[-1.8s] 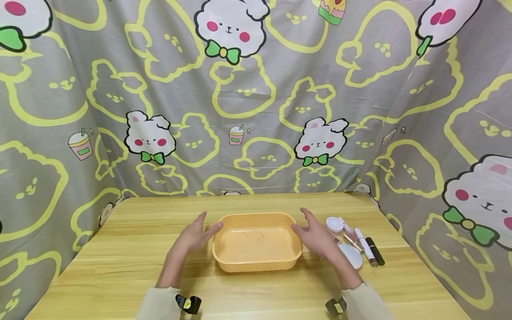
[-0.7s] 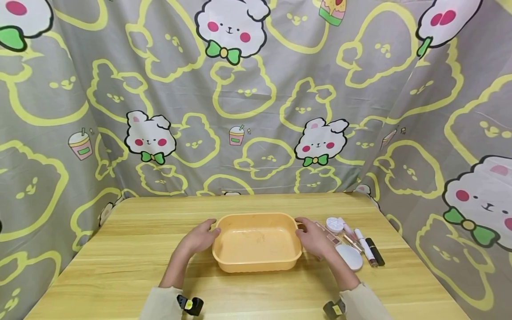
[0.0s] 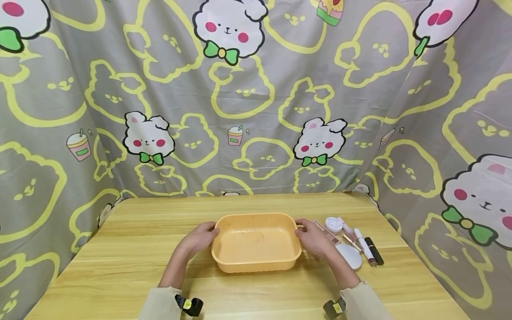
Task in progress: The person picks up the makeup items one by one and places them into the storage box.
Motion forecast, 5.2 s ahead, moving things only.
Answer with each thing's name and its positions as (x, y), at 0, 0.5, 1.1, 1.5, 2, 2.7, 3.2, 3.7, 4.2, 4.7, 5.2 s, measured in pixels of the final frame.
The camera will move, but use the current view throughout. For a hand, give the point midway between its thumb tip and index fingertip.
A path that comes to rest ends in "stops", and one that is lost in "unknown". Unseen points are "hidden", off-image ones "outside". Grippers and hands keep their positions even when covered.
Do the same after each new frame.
right hand: (296, 228) (295, 229) (295, 231) (295, 232) (295, 233) (294, 233) (295, 234) (294, 234) (298, 230) (307, 224) (313, 220)

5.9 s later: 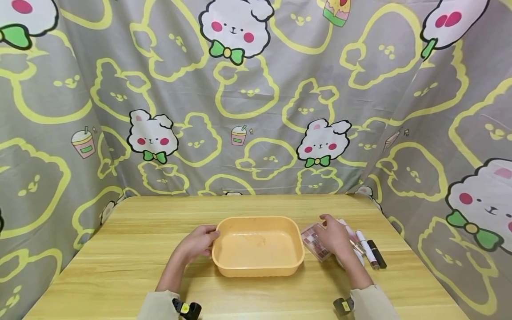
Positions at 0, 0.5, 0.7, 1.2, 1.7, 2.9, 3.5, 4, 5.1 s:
right hand: (320, 223) (319, 234) (319, 237) (318, 239) (316, 241) (319, 242) (319, 248) (317, 249) (320, 237)

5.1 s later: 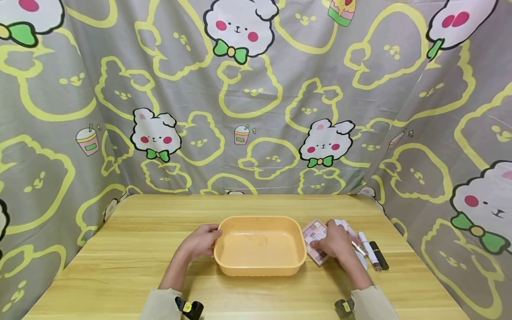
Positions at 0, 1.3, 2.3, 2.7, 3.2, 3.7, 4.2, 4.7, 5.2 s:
square eyeshadow palette: (320, 242) (320, 238) (323, 232) (325, 227) (321, 224) (311, 221) (293, 227) (279, 234) (269, 238)
right hand: (322, 237) (329, 226) (334, 218) (336, 214) (333, 213) (322, 210) (302, 215) (288, 224) (277, 226)

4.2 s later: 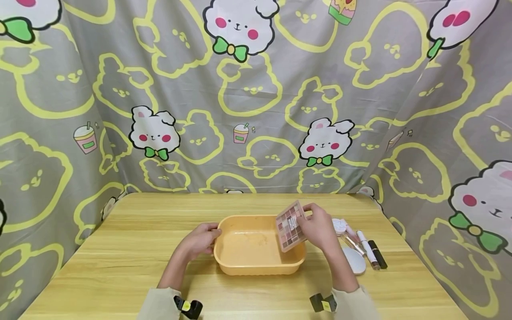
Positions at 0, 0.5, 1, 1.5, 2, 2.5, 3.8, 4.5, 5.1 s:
square eyeshadow palette: (293, 226) (278, 233) (269, 237) (264, 239) (263, 240) (263, 241) (256, 242) (257, 243) (248, 244)
right hand: (301, 215) (287, 223) (277, 225) (273, 227) (271, 229) (272, 230) (269, 236) (269, 238) (263, 241)

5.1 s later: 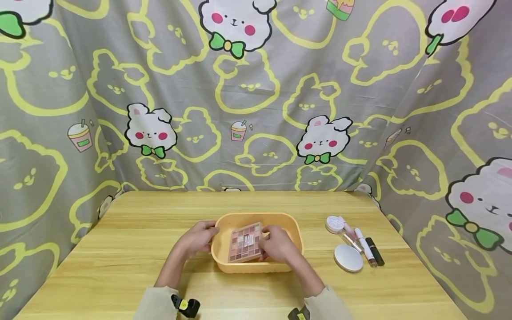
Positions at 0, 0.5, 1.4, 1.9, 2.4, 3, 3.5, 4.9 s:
right hand: (261, 239) (257, 242) (253, 245) (253, 249) (253, 250) (253, 250) (254, 250) (260, 238)

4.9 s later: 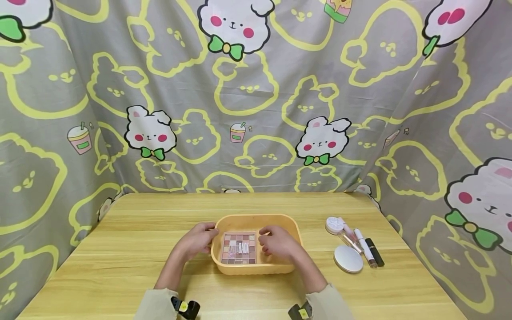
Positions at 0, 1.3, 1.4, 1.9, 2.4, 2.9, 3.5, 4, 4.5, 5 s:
right hand: (259, 239) (270, 227) (271, 226) (274, 224) (277, 224) (280, 223) (288, 221) (303, 223) (314, 223) (328, 223)

